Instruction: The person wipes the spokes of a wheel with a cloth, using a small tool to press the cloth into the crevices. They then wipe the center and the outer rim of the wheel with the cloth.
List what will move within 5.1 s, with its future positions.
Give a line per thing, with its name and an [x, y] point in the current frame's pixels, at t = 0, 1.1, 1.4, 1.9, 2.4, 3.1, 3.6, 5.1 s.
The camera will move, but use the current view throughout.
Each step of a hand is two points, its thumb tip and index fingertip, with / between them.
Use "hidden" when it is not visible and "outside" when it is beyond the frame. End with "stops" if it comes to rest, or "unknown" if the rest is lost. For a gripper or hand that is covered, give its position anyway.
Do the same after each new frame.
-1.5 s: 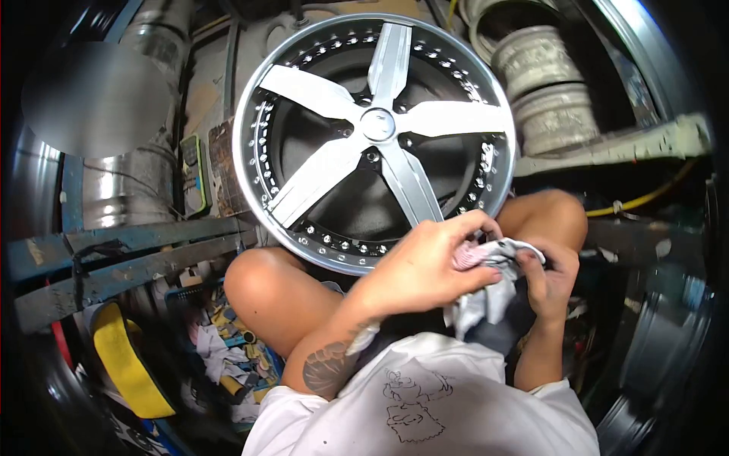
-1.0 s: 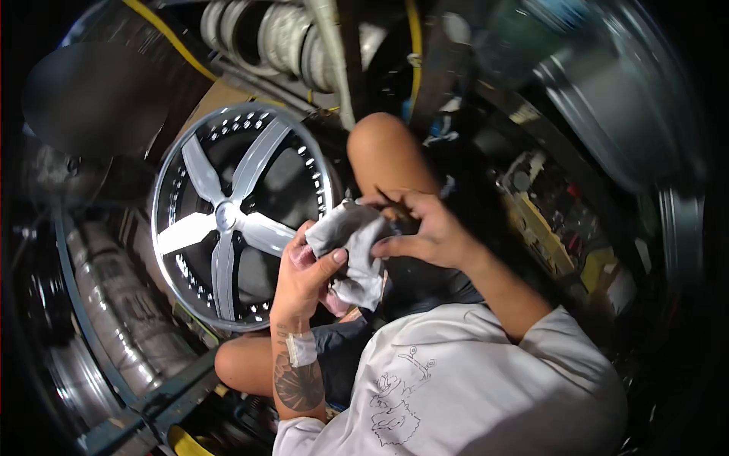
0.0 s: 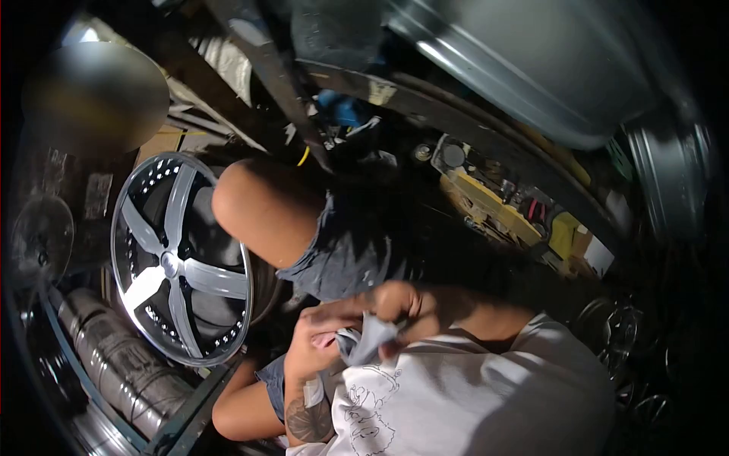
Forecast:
white-grey cloth: [370, 339] [395, 153] [450, 177] [446, 176] [421, 203] [430, 166] [379, 170] [177, 306]
pink cloth: [325, 340] [374, 310] [378, 225] [415, 198] hidden hidden [263, 269] [206, 333]
small knife with yellowish handle: hidden hidden hidden hidden [464, 181] hidden hidden [183, 313]
small clear bottle: [382, 166] [382, 166] [394, 190] [400, 168] [383, 174] [383, 167] hidden hidden
left hand: [358, 334]/[358, 321] [396, 302]/[397, 302] [397, 225]/[381, 173] [420, 199]/[421, 144] [398, 186]/[403, 152] [382, 189]/[383, 148] [279, 229]/[267, 213] [194, 322]/[200, 310]
right hand: [380, 354]/[373, 356] [388, 154]/[396, 146] [430, 187]/[431, 167] [445, 185]/[446, 185] [438, 189]/[432, 193] [412, 168]/[410, 159] [359, 197]/[361, 184] [184, 313]/[179, 310]

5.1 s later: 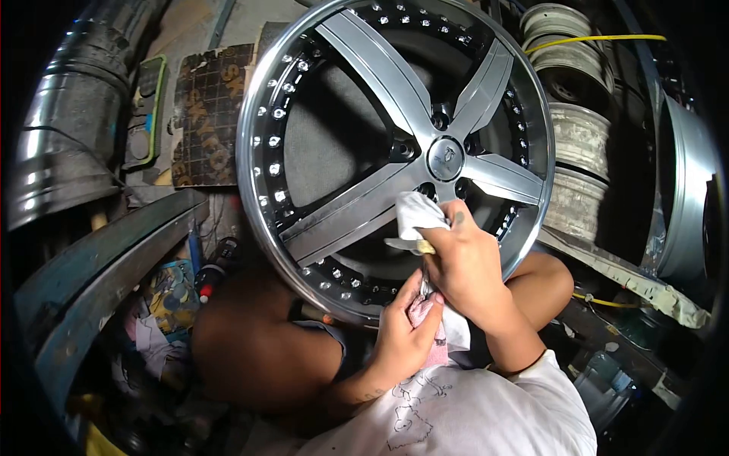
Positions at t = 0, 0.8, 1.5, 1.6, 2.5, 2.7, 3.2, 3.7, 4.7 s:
white-grey cloth: [418, 219] [391, 198] [392, 191] [401, 208] [385, 218] [383, 212] [387, 216] [374, 215] [364, 201]
pink cloth: [425, 316] [422, 294] [425, 294] [430, 301] [418, 311] [419, 316] [427, 322] [426, 322] [419, 321]
small knife with yellowish handle: [421, 246] [397, 226] [397, 220] [408, 235] [390, 248] [388, 244] [392, 246] [378, 247] [364, 235]
left hand: [440, 296]/[430, 273] [430, 279]/[430, 274] [439, 275]/[435, 263] [444, 285]/[440, 275] [428, 294]/[418, 274] [426, 301]/[417, 279] [428, 307]/[420, 280] [431, 307]/[429, 291] [426, 316]/[425, 299]
right hand: [426, 253]/[423, 235] [413, 225]/[413, 222] [414, 224]/[412, 218] [416, 233]/[416, 229] [401, 240]/[402, 237] [399, 238]/[398, 233] [399, 242]/[398, 236] [387, 242]/[383, 229] [381, 232]/[381, 227]

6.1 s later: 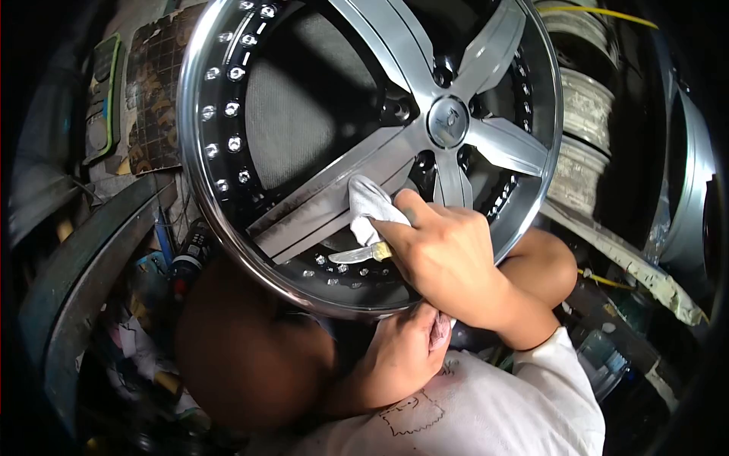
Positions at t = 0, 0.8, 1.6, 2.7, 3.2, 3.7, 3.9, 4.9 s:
white-grey cloth: [371, 206] [366, 189] [370, 206] [337, 185] [331, 188] [333, 200] [330, 200] [324, 206]
pink cloth: [440, 331] [433, 334] [445, 336] [440, 337] [440, 338] [447, 348] [446, 350] [439, 350]
small knife with yellowish handle: [378, 251] [373, 234] [379, 246] [338, 230] [338, 231] [335, 243] [333, 241] [327, 246]
left hand: [443, 320]/[442, 303] [444, 332]/[440, 303] [449, 329]/[447, 295] [442, 330]/[433, 314] [440, 330]/[429, 317] [439, 345]/[435, 333] [445, 343]/[441, 329] [433, 340]/[427, 336]
right hand: [391, 242]/[384, 228] [394, 232]/[383, 219] [388, 242]/[384, 230] [363, 230]/[365, 222] [359, 229]/[355, 216] [363, 240]/[373, 241] [360, 240]/[364, 235] [350, 244]/[356, 241]

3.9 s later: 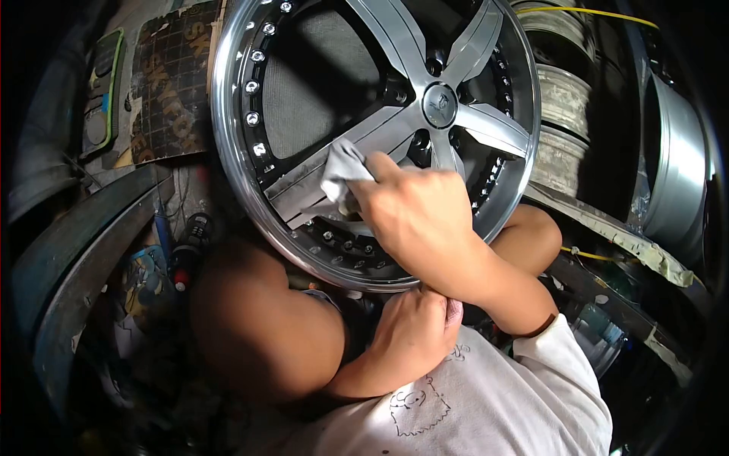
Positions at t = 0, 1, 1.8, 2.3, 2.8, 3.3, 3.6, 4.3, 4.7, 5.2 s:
white-grey cloth: [343, 169] [338, 173] [353, 173] [341, 178] [339, 182] [335, 171] [340, 179] [334, 182] [327, 183] [330, 172]
pink cloth: [453, 311] [446, 314] [448, 308] [436, 315] [434, 320] [434, 317] [438, 322] [434, 329] [433, 325] [433, 322]
small knife with yellowish handle: [345, 206] [340, 210] [362, 211] [347, 216] [343, 222] [337, 211] [342, 217] [335, 221] [330, 220] [338, 206]
left hand: [451, 304]/[447, 292] [440, 304]/[433, 301] [442, 300]/[434, 298] [436, 307]/[427, 308] [433, 316]/[427, 311] [434, 308]/[427, 305] [443, 311]/[434, 307] [438, 317]/[434, 322] [440, 319]/[432, 321] [436, 311]/[432, 314]
right hand: [371, 203]/[373, 200] [362, 206]/[367, 205] [372, 208]/[355, 181] [366, 215]/[355, 192] [362, 220]/[357, 209] [359, 212]/[358, 203] [364, 211]/[364, 211] [360, 218]/[364, 217] [349, 219]/[348, 208] [349, 208]/[355, 205]

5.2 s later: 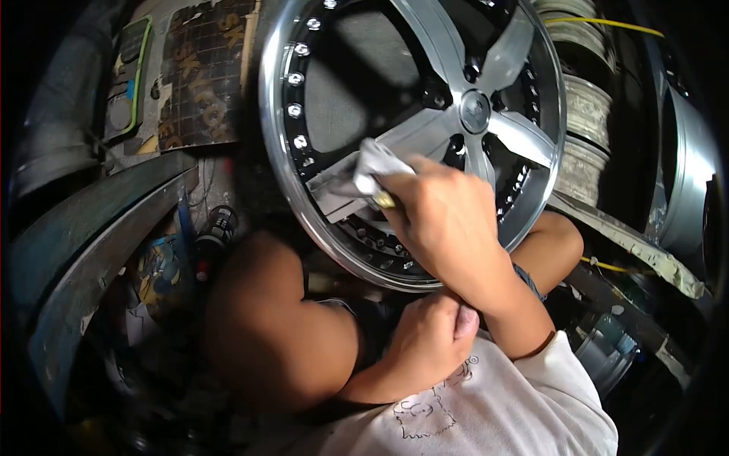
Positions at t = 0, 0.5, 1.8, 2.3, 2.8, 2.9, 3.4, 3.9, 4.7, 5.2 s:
white-grey cloth: [376, 165] [372, 161] [382, 193] [377, 190] [371, 186] [362, 162] [365, 183] [371, 189] [371, 174] [375, 184]
pink cloth: [465, 321] [459, 318] [468, 330] [455, 323] [448, 319] [445, 315] [448, 323] [448, 326] [454, 323] [454, 326]
small knife with yellowish handle: [382, 199] [374, 197] [385, 228] [383, 226] [376, 221] [360, 199] [366, 220] [375, 227] [375, 211] [381, 224]
left hand: [469, 310]/[464, 313] [465, 313]/[463, 313] [465, 320]/[457, 322] [468, 317]/[451, 323] [460, 300]/[444, 313] [463, 303]/[446, 315] [464, 310]/[447, 320] [458, 319]/[445, 325] [460, 314]/[452, 315] [468, 316]/[455, 320]
right hand: [393, 202]/[398, 200] [384, 197]/[388, 191] [393, 219]/[394, 218] [382, 223]/[388, 213] [387, 214]/[389, 214] [384, 199]/[389, 196] [377, 220]/[384, 208] [385, 223]/[384, 217] [395, 211]/[388, 201] [393, 228]/[385, 201]

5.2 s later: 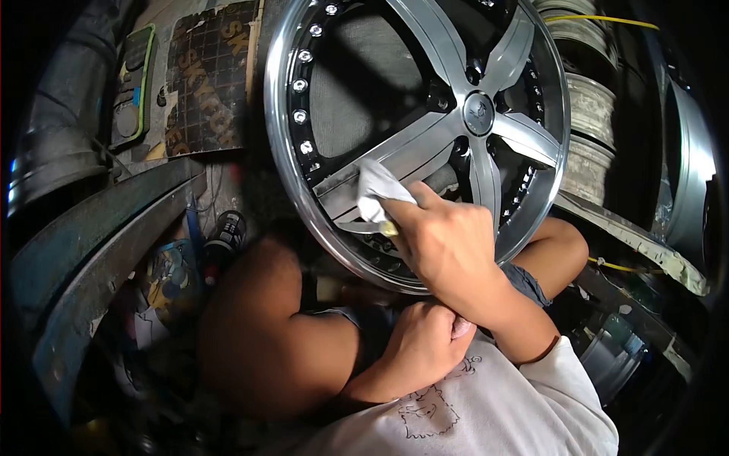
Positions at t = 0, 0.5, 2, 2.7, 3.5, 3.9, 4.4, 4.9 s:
white-grey cloth: [379, 188] [374, 196] [363, 200] [373, 200] [363, 191] [360, 187] [363, 181] [361, 197]
pink cloth: [460, 328] [453, 332] [380, 321] [388, 317] [391, 313] [395, 314] [411, 310] [421, 327]
small knife with yellowish handle: [386, 228] [380, 237] [368, 238] [375, 234] [368, 230] [364, 230] [368, 224] [367, 241]
left hand: [474, 318]/[461, 322] [464, 318]/[450, 323] [386, 308]/[371, 256] [392, 296]/[366, 236] [402, 300]/[354, 233] [397, 302]/[344, 225] [382, 302]/[309, 202] [396, 306]/[308, 204]
right hand: [398, 231]/[390, 205] [394, 231]/[386, 219] [381, 245]/[385, 234] [389, 240]/[392, 233] [385, 232]/[381, 209] [380, 241]/[369, 205] [375, 230]/[370, 194] [374, 245]/[371, 215]

